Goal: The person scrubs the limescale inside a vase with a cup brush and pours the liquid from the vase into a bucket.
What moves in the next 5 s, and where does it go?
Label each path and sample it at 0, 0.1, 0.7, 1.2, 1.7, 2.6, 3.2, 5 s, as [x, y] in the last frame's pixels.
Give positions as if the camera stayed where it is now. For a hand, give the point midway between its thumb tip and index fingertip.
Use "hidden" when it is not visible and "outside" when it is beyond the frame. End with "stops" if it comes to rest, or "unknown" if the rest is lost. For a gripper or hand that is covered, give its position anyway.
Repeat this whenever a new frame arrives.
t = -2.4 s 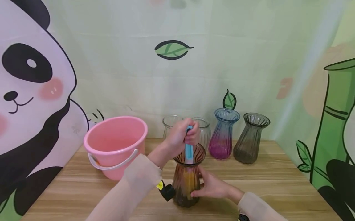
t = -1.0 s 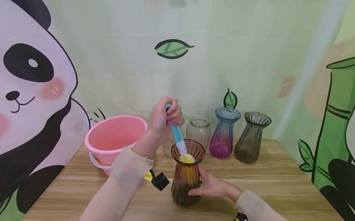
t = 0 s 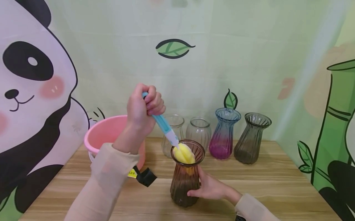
brown ribbed glass vase: [186, 174] [186, 174] [186, 174] [186, 174] [186, 174] [186, 174] [186, 174] [183, 167]
yellow sponge cup brush with blue handle: [172, 138] [171, 137] [145, 126] [115, 146] [123, 172] [135, 182] stops
left hand: [148, 98] [146, 98] [97, 99] [81, 109] [148, 131] [167, 157] [171, 156] [94, 133]

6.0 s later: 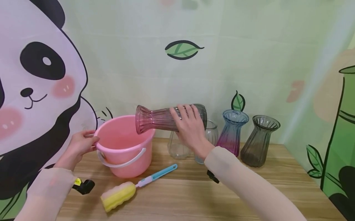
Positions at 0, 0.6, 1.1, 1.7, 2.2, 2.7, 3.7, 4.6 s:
brown ribbed glass vase: [170, 119] [169, 113] [172, 117] [159, 125] [175, 151] [192, 163] [227, 165] hidden
right hand: [172, 118] [173, 110] [174, 115] [170, 133] [177, 152] [190, 162] [224, 162] unknown

